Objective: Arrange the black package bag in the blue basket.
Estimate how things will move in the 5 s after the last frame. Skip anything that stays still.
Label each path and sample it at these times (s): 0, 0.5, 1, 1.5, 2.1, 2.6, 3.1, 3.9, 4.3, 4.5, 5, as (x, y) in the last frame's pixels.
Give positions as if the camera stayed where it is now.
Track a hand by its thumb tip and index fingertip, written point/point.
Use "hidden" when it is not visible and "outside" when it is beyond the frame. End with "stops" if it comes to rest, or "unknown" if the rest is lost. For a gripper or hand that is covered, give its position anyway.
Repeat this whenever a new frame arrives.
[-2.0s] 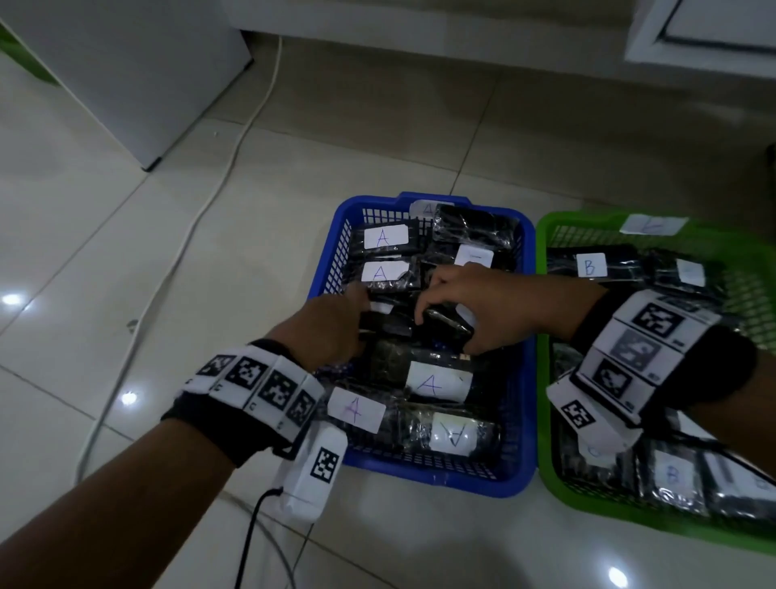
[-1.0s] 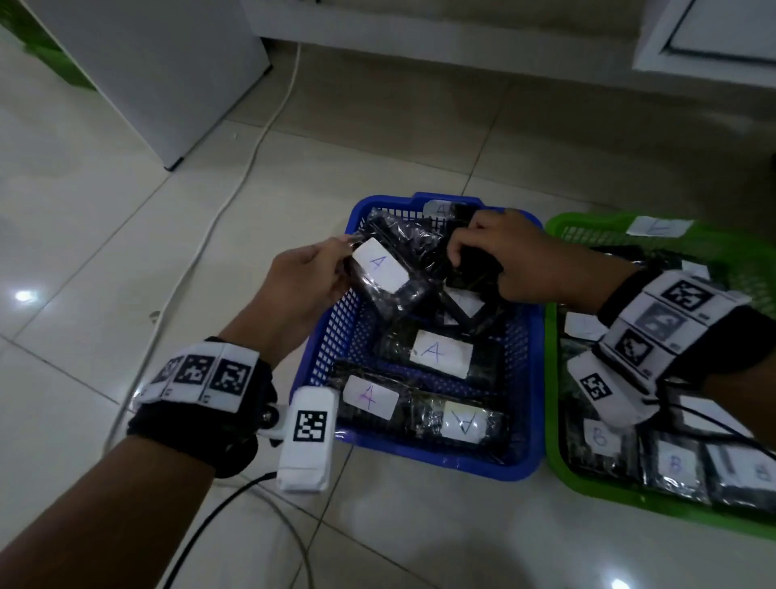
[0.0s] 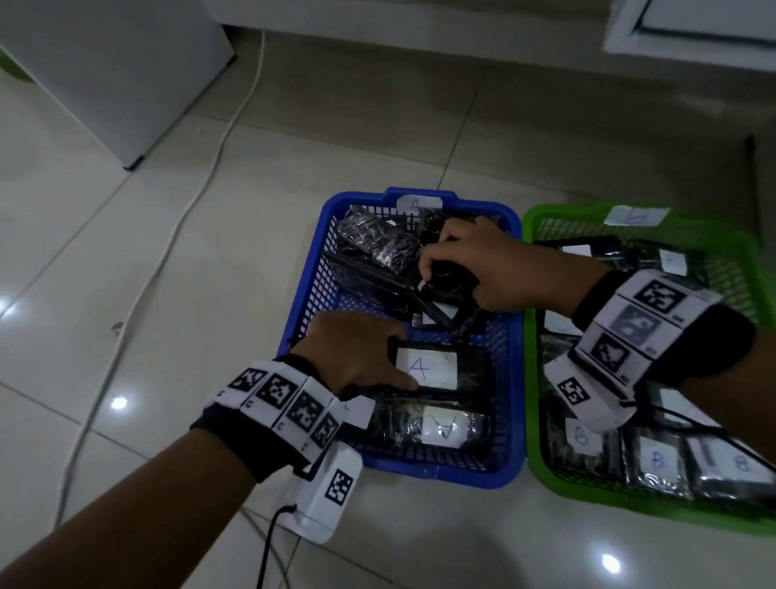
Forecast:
black package labelled A: (370, 281) (361, 314) (387, 340) (390, 334) (394, 327) (334, 321) (350, 333) (332, 360) stops
black package labelled A: (449, 281) (444, 297) (445, 296) (444, 299) (439, 286) (418, 309) (409, 321) (393, 317) (340, 316) (348, 326) (340, 319)
left hand: (421, 386)/(408, 331) (364, 240)/(355, 285) (413, 331)/(389, 353) (407, 328)/(388, 342) (398, 303)/(408, 287) (332, 291)/(327, 295) (352, 318)/(349, 302) (352, 275)/(348, 284) (350, 295)/(329, 281) (350, 315)/(326, 287) (342, 310)/(347, 266)
right hand: (482, 289)/(425, 277) (459, 327)/(411, 281) (462, 320)/(415, 280) (456, 331)/(411, 285) (434, 339)/(418, 256) (426, 278)/(411, 267) (423, 283)/(411, 276) (417, 282)/(405, 269) (397, 293)/(385, 259) (413, 315)/(401, 313) (392, 301)/(379, 279)

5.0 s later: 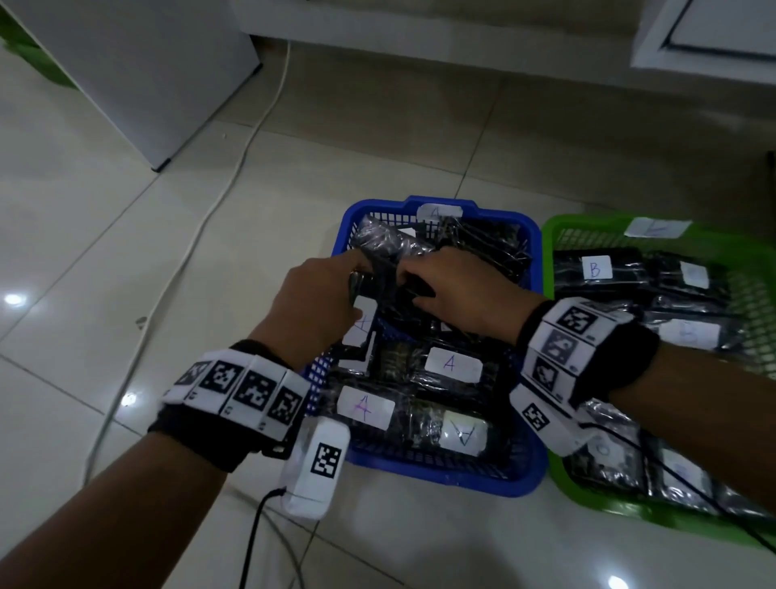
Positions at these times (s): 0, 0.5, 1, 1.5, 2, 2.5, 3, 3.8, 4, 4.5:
black package labelled A: (360, 321) (364, 343) stops
black package labelled A: (410, 289) (401, 239) (400, 266) (375, 260) (377, 254) (400, 264) (431, 295) (462, 316) stops
black package labelled A: (467, 324) (467, 324) (467, 324) (452, 316) (452, 311) (463, 276) (506, 180) (503, 174) (454, 232) (386, 272)
left hand: (362, 311)/(369, 268) (366, 327)/(367, 290) (378, 246)/(366, 273) (345, 252)/(337, 232) (348, 260)/(334, 221) (358, 262)/(383, 232) (398, 283)/(419, 264) (438, 272)/(442, 256) (411, 188)/(437, 237) (363, 269)/(375, 253)
right hand: (413, 304)/(400, 282) (433, 254)/(427, 220) (431, 279)/(440, 281) (464, 310)/(450, 304) (449, 339)/(458, 318) (479, 293)/(465, 292) (500, 202)/(490, 184) (487, 211)/(473, 181) (441, 272)/(415, 241) (468, 276)/(477, 257)

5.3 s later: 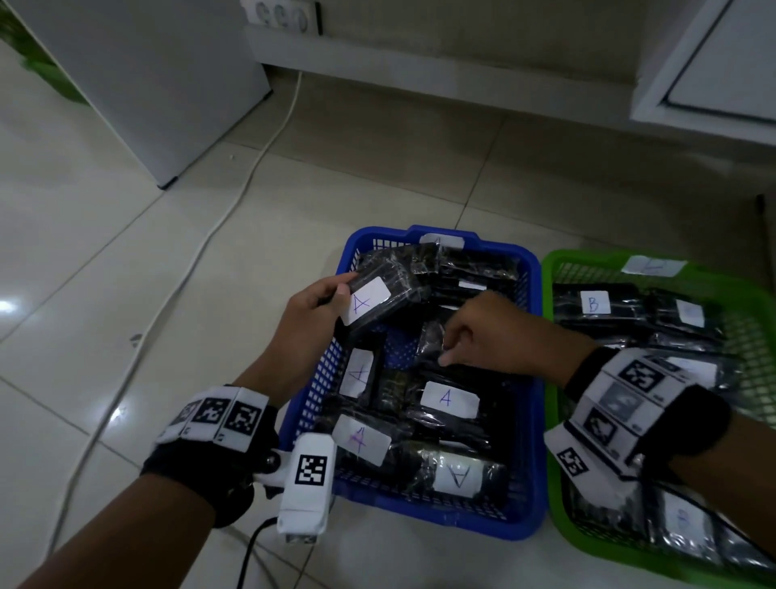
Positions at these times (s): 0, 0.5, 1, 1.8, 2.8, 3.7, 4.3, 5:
black package labelled A: (443, 341) (457, 348) (461, 355) (453, 348) stops
black package labelled A: (378, 295) (376, 294) (374, 294) (383, 303) (387, 286) (389, 318) (400, 311) (385, 319)
left hand: (344, 286)/(361, 278) (344, 286)/(361, 279) (343, 287)/(361, 280) (356, 290)/(361, 283) (360, 283)/(363, 268) (370, 301)/(383, 296) (378, 370)/(381, 331) (353, 361)/(363, 332)
right hand: (443, 364)/(452, 355) (452, 366)/(438, 304) (456, 362)/(442, 320) (453, 442)/(424, 361) (402, 351)/(395, 343) (424, 340)/(423, 308) (428, 299)/(428, 296) (409, 325)/(415, 314)

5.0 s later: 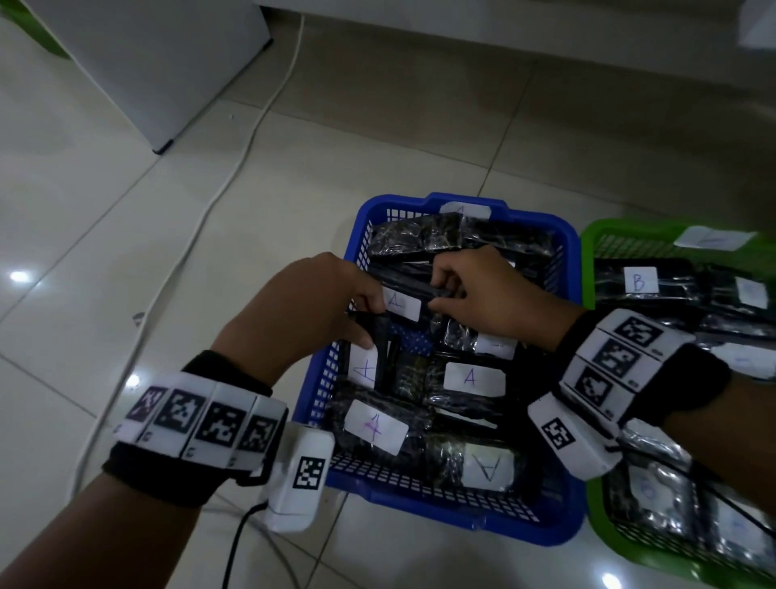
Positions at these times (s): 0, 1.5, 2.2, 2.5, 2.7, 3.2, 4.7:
black package labelled A: (404, 300) (427, 306) (412, 326) (413, 326) (420, 325) (437, 317) (417, 333)
black package labelled A: (507, 238) (507, 238) (507, 238) (507, 238) (507, 238) (492, 237) (495, 253)
left hand: (369, 346)/(380, 314) (376, 391)/(381, 341) (379, 389)/(383, 333) (383, 385)/(387, 322) (388, 384)/(407, 311) (407, 333)/(448, 329) (406, 277)/(414, 276)
right hand: (431, 306)/(438, 294) (438, 264)/(436, 270) (423, 356)/(446, 321) (434, 340)/(442, 332) (472, 363)/(469, 314) (499, 264)/(498, 245) (504, 316)/(493, 281)

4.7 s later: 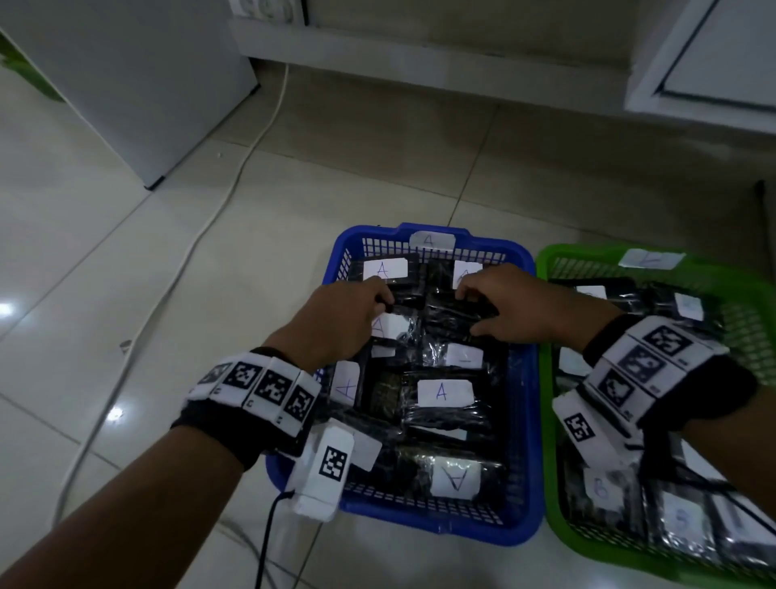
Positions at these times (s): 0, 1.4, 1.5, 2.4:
left hand: (379, 300)/(387, 299) (373, 359)/(376, 322) (368, 367)/(373, 329) (398, 379)/(402, 345)
right hand: (470, 334)/(459, 302) (473, 335)/(459, 334) (475, 333)/(462, 338) (483, 389)/(465, 362)

